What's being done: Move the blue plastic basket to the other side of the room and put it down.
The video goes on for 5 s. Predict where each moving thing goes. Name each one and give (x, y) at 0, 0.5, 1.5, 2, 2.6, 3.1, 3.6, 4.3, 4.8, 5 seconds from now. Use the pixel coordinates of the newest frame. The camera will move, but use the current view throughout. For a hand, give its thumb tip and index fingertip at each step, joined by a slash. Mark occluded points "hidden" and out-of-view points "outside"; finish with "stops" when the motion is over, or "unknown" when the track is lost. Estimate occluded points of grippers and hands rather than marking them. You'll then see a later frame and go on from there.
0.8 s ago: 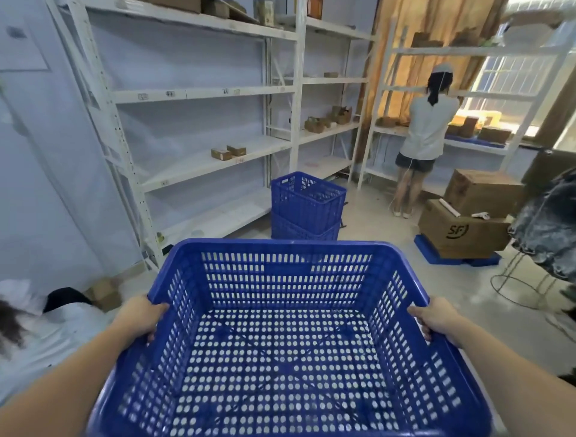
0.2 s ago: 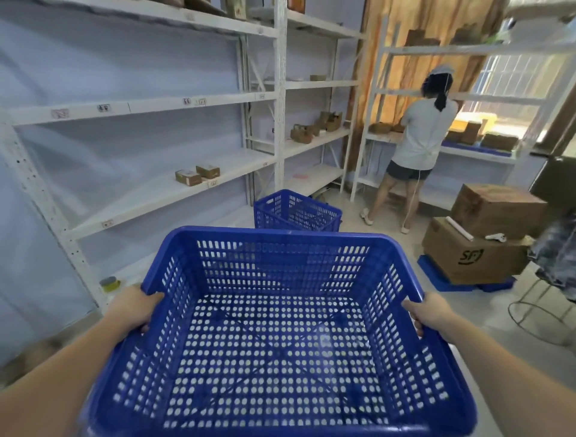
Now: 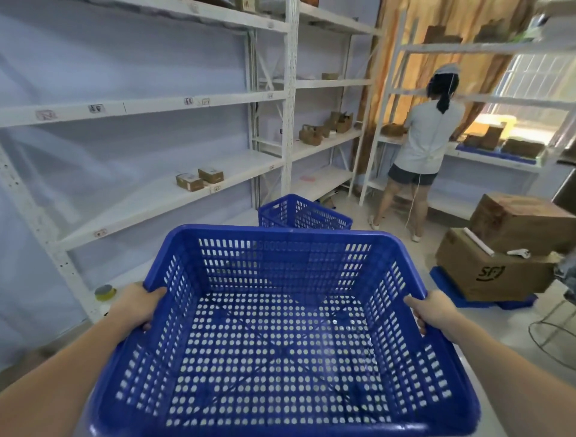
blue perforated plastic basket: (284, 332) (273, 233) (293, 188) (293, 187) (296, 183) (299, 183) (302, 182) (300, 184) (305, 181) (305, 181)
left hand: (161, 290)/(155, 304) (204, 204)/(200, 212) (264, 164)/(260, 167) (270, 167)/(266, 172) (273, 164)/(268, 169) (277, 164)/(272, 168) (279, 164)/(274, 168) (277, 165)/(273, 168) (282, 163)/(277, 167) (282, 163)/(278, 167)
right hand: (407, 301)/(417, 313) (356, 227)/(359, 234) (342, 200)/(340, 204) (337, 195)/(334, 199) (338, 192)/(337, 196) (340, 190)/(338, 195) (343, 189)/(341, 193) stops

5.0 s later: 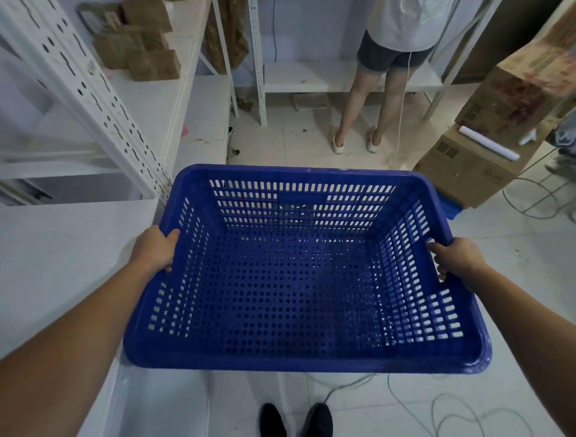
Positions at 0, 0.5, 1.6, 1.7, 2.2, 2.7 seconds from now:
blue perforated plastic basket: (306, 268) (315, 269) (323, 271) (322, 271) (313, 276) (313, 271)
left hand: (176, 230)/(169, 247) (183, 233)/(180, 248) (188, 235)/(187, 251) (188, 235)/(187, 251) (179, 246)/(176, 263) (180, 242)/(164, 240)
right hand: (430, 243)/(438, 260) (437, 245)/(447, 261) (440, 244)/(449, 258) (440, 243)/(449, 257) (434, 238)/(442, 257) (437, 231)/(458, 230)

